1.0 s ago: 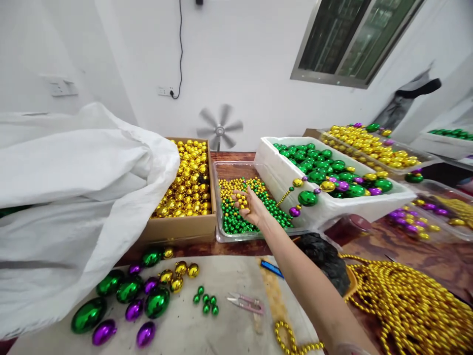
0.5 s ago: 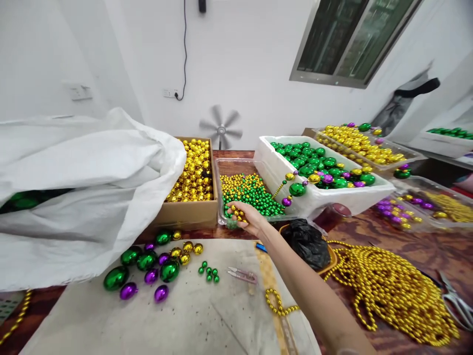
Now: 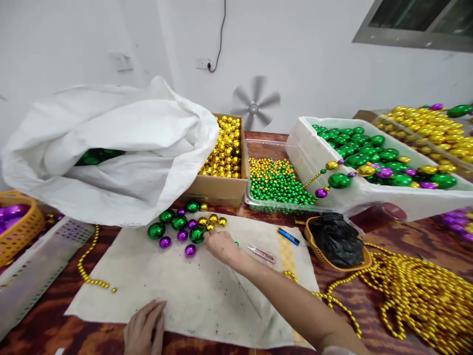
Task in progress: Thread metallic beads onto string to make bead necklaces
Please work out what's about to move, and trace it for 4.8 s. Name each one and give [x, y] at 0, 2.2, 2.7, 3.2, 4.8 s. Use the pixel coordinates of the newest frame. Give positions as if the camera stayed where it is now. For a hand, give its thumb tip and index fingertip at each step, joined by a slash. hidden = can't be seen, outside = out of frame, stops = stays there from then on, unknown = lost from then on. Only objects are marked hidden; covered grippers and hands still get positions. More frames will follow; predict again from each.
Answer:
handful of small gold beads: [210, 229] [214, 249] stops
left hand: [158, 319]/[164, 304] outside outside outside [102, 295]/[107, 282]

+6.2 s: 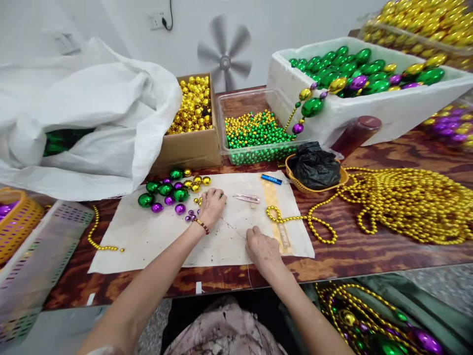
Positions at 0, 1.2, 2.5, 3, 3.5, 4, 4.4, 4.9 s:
long beading needle with thread: [236, 232] [201, 252] [200, 247] [201, 239] [205, 241] [194, 249] [192, 249] [188, 249]
small green bead: hidden [175, 230] [180, 227] [212, 250] [217, 256] [210, 264] [208, 265] [200, 259]
large purple bead: [180, 209] [180, 209] [180, 209] [180, 209] [178, 213] [167, 224] [164, 225] [170, 231]
left hand: [224, 202]/[226, 202] [174, 229]/[177, 224] [178, 225]/[182, 221] [181, 214]/[178, 210] [180, 219]/[174, 206] [161, 230]/[159, 217] [155, 229]/[157, 216] [159, 238]/[163, 223]
right hand: [253, 238]/[249, 238] [224, 274]/[222, 281] [221, 269]/[219, 276] [215, 255]/[214, 263] [220, 262]/[218, 268] [213, 272]/[210, 275] [211, 271]/[209, 276] [203, 266]/[200, 270]

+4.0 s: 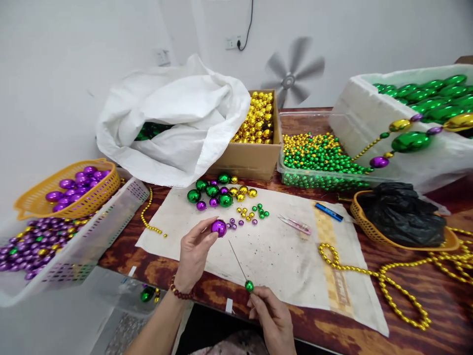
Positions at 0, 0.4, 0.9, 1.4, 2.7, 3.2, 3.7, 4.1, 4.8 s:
long beading needle with thread: [238, 262] [235, 261] [235, 261] [231, 261] [228, 265] [229, 266] [230, 241] [267, 240] [267, 249]
small green bead: [249, 286] [247, 285] [243, 277] [241, 279] [236, 285] [237, 285] [239, 269] [271, 268] [268, 273]
large purple bead: [219, 228] [219, 229] [226, 238] [219, 236] [218, 239] [218, 238] [233, 253] [269, 255] [265, 258]
left hand: [217, 233]/[215, 219] [215, 231]/[216, 218] [221, 242]/[222, 227] [214, 240]/[215, 226] [217, 240]/[215, 230] [218, 237]/[217, 227] [232, 254]/[233, 239] [241, 221]/[245, 217] [247, 213]/[249, 210]
right hand: [253, 297]/[247, 298] [250, 295]/[245, 299] [245, 286]/[239, 289] [244, 285]/[238, 288] [241, 290]/[233, 294] [241, 293]/[234, 295] [241, 277]/[234, 279] [275, 274]/[271, 277] [278, 285]/[272, 286]

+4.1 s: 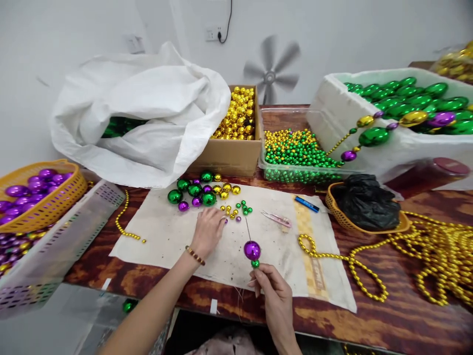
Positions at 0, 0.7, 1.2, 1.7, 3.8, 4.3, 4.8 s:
long beading needle with thread: [249, 237] [249, 245] [242, 251] [248, 255] hidden hidden [317, 268]
small green bead: [255, 262] [253, 268] [253, 274] [257, 277] hidden [152, 243] [152, 243]
large purple bead: [252, 250] [249, 254] [245, 259] [250, 261] hidden [162, 243] [162, 243]
small gold bead: hidden [229, 207] [229, 225] [238, 230] hidden [172, 247] [172, 247]
large green bead: [174, 196] [174, 196] [174, 196] [174, 196] [174, 196] [173, 196] [174, 208]
short gold bead strand: [117, 221] [117, 221] [117, 221] [117, 221] [136, 222] [144, 218] [144, 218]
left hand: [223, 219]/[228, 215] [229, 211]/[231, 208] [228, 223]/[234, 218] [237, 226]/[241, 219] [170, 247]/[177, 241] [176, 199]/[169, 188] [170, 198]/[175, 201]
right hand: [257, 269]/[253, 273] [260, 279]/[255, 281] [260, 291]/[255, 294] [266, 297]/[260, 299] unknown

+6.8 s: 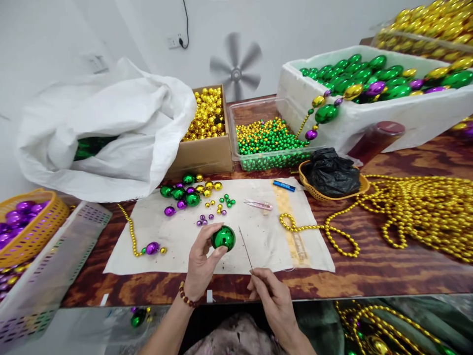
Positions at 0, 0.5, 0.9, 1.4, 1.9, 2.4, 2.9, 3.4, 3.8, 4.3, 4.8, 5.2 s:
long beading needle with thread: [246, 249] [231, 256] [230, 257] [231, 259] [228, 260] [223, 260] [223, 261] [222, 257] [225, 259] [224, 261] [227, 257] [240, 221]
large green bead: [223, 239] [207, 225] [208, 227] [217, 239] [212, 241] [208, 239] [208, 238] [207, 239] [204, 238] [208, 241] [221, 242] [245, 239]
left hand: [224, 245]/[222, 228] [200, 227]/[203, 211] [201, 228]/[205, 212] [209, 247]/[210, 224] [205, 249]/[206, 226] [202, 246]/[203, 224] [199, 241]/[202, 223] [207, 244]/[202, 224] [201, 248]/[196, 226] [203, 249]/[203, 227] [217, 244]/[216, 228] [222, 221]/[226, 215]
right hand: [254, 278]/[248, 278] [247, 282]/[239, 281] [244, 280]/[237, 280] [235, 272]/[229, 275] [233, 273]/[226, 275] [229, 274]/[223, 280] [228, 275]/[223, 282] [230, 273]/[221, 270] [232, 271]/[227, 272] [229, 273]/[224, 278] [231, 263]/[227, 261] [250, 253]/[250, 258]

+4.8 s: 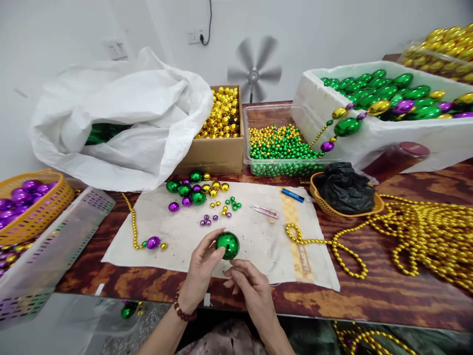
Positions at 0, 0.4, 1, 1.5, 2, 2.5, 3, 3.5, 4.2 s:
long beading needle with thread: [231, 262] [247, 227] [246, 232] [248, 233] [235, 240] [233, 242] [232, 228] [264, 221] [263, 224]
large green bead: [227, 246] [251, 245] [251, 250] [252, 251] [243, 260] [242, 260] [245, 250] [255, 259] [259, 253]
small purple bead: hidden hidden hidden hidden [222, 218] [221, 222] [240, 237] hidden hidden
left hand: [223, 248]/[223, 231] [228, 224]/[232, 218] [231, 217]/[230, 212] [229, 215]/[229, 214] [222, 216]/[226, 215] [221, 217]/[226, 217] [227, 219]/[232, 220] [210, 215]/[215, 212] [218, 195]/[216, 191]
right hand: [235, 270]/[230, 266] [255, 261]/[253, 266] [259, 264]/[256, 272] [259, 265]/[256, 274] [255, 275]/[252, 287] [253, 277]/[251, 289] [262, 263]/[258, 258] [266, 242]/[259, 240] [268, 255]/[260, 252]

